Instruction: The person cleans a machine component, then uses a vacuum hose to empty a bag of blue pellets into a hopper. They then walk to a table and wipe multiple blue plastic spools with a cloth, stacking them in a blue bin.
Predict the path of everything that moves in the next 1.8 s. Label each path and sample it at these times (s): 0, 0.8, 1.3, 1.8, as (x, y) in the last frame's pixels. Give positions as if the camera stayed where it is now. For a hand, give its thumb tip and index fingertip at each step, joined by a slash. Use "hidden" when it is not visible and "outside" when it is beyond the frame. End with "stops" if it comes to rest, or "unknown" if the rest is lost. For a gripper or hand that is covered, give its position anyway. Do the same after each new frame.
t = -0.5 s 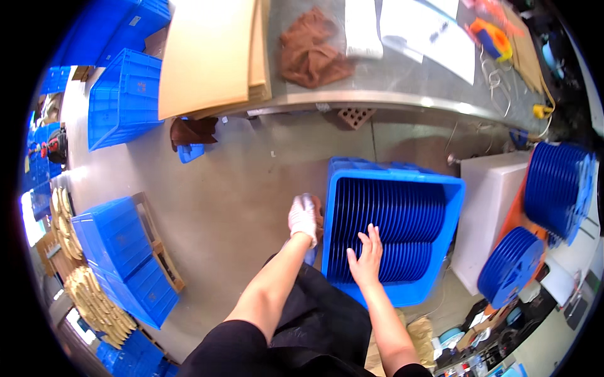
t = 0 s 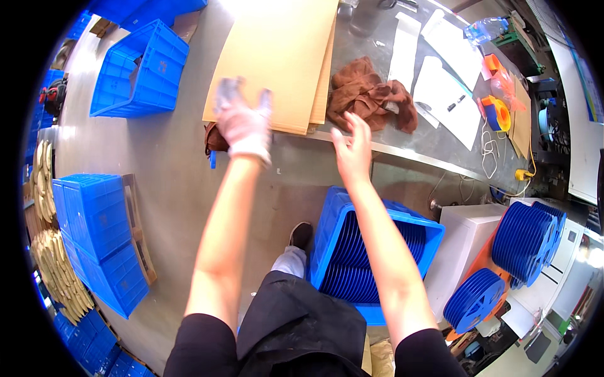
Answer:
brown cardboard sheet: (272, 55) (262, 91) (359, 248) (410, 216)
brown cardboard sheet: hidden (350, 145) (361, 328) (354, 322)
left hand: (271, 95)/(243, 82) (211, 162)/(214, 140) (298, 290)/(303, 268) (376, 231)/(386, 224)
right hand: (334, 135)/(348, 118) (348, 261)/(355, 232) (348, 353)/(352, 345) (342, 325)/(343, 327)

